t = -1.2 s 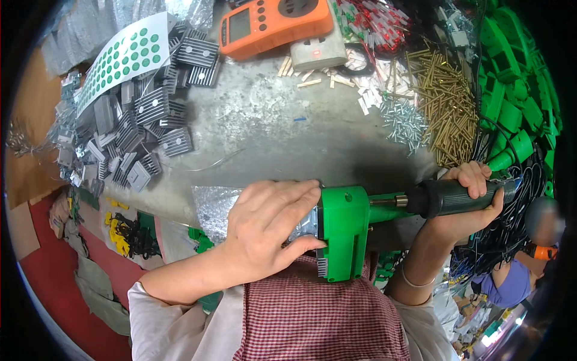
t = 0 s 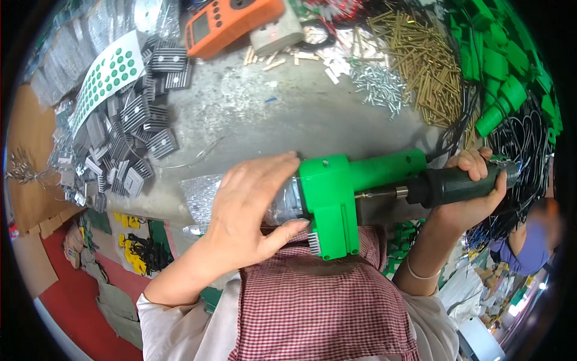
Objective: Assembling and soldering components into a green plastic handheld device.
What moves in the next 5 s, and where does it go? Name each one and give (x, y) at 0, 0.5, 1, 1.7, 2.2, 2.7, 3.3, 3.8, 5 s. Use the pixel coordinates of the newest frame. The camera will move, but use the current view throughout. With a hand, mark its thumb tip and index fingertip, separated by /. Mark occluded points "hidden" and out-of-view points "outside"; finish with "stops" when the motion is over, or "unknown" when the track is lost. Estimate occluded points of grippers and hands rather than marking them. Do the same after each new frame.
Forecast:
green handheld device with plastic-wrapped metal plate: (323, 197) (322, 199) (322, 197) (326, 198) (303, 205) (231, 148) (284, 194) (302, 202) (302, 202)
black electric screwdriver: (453, 185) (443, 188) (447, 188) (455, 191) (509, 161) (494, 145) (496, 158) stops
white sheet of green round stickers: (108, 78) (108, 78) (108, 78) (108, 78) (108, 78) (108, 78) (108, 78) (82, 101) (88, 101)
left hand: (303, 217)/(297, 164) (308, 220)/(291, 164) (317, 217)/(297, 163) (312, 224)/(307, 161) (277, 214)/(271, 165) (281, 225)/(278, 213) (281, 197)/(266, 153) (115, 73)/(95, 48) (122, 62)/(118, 37)
right hand: (504, 175)/(491, 156) (499, 178)/(484, 158) (501, 181)/(489, 167) (505, 191)/(494, 175) (530, 149)/(520, 136) (502, 160)/(516, 148) (267, 171)/(274, 84) (174, 38)/(178, 27) (159, 52)/(169, 49)

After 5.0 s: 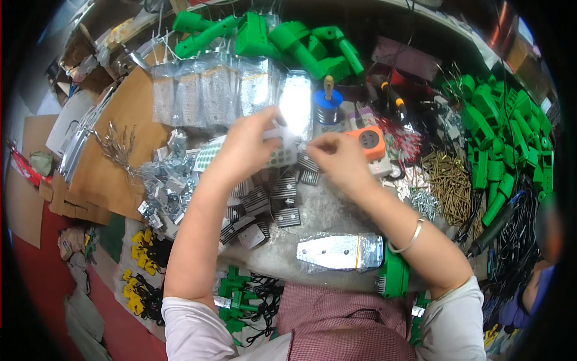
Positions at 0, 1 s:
green handheld device with plastic-wrapped metal plate: (386, 262) (407, 256)
white sheet of green round stickers: (248, 153) (341, 169)
left hand: (275, 141)/(279, 121) (400, 260)/(418, 234)
right hand: (307, 150)/(308, 150) (449, 257)/(449, 253)

